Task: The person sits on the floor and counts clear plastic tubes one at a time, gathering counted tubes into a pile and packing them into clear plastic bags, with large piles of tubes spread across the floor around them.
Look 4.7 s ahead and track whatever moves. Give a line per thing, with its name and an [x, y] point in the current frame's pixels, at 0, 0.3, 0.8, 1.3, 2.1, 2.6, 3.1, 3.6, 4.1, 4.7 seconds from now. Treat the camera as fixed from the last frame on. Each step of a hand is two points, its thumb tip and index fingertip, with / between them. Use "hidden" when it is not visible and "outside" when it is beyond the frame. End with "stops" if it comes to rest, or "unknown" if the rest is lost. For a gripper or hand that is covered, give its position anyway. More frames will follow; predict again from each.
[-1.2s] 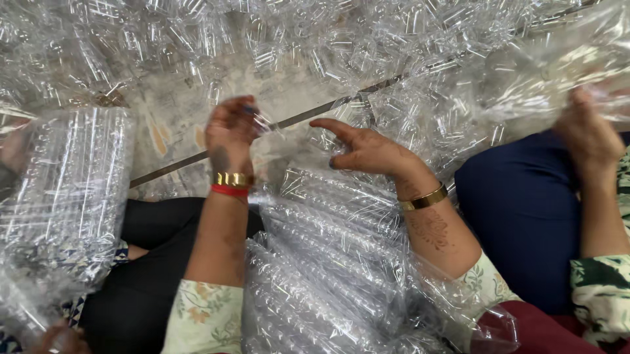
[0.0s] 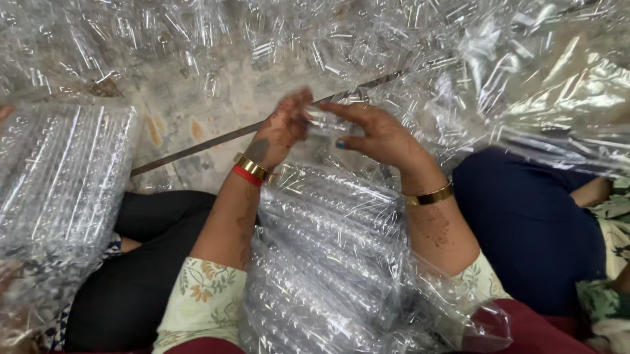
stack of clear plastic tubes: [330, 123] [387, 71] [357, 89] [332, 124] [327, 148] [324, 127] [320, 100] [318, 95] [319, 110] [312, 103]
short clear plastic tube: hidden hidden [298, 103] [284, 125] [290, 125] hidden hidden hidden hidden hidden
left hand: [294, 111]/[304, 100] [363, 116]/[382, 78] [301, 108]/[302, 83] [267, 111]/[270, 93] [294, 133]/[287, 106] [274, 104]/[269, 104] [268, 120]/[274, 105] [299, 150]/[299, 132] [237, 98]/[226, 94] [291, 126]/[285, 108]
right hand: [339, 144]/[324, 102] [375, 86]/[402, 34] [356, 115]/[358, 72] [345, 143]/[331, 107] [337, 165]/[313, 134] [345, 147]/[328, 113] [344, 132]/[335, 92] [345, 128]/[339, 88] [348, 136]/[336, 100] [345, 130]/[336, 93]

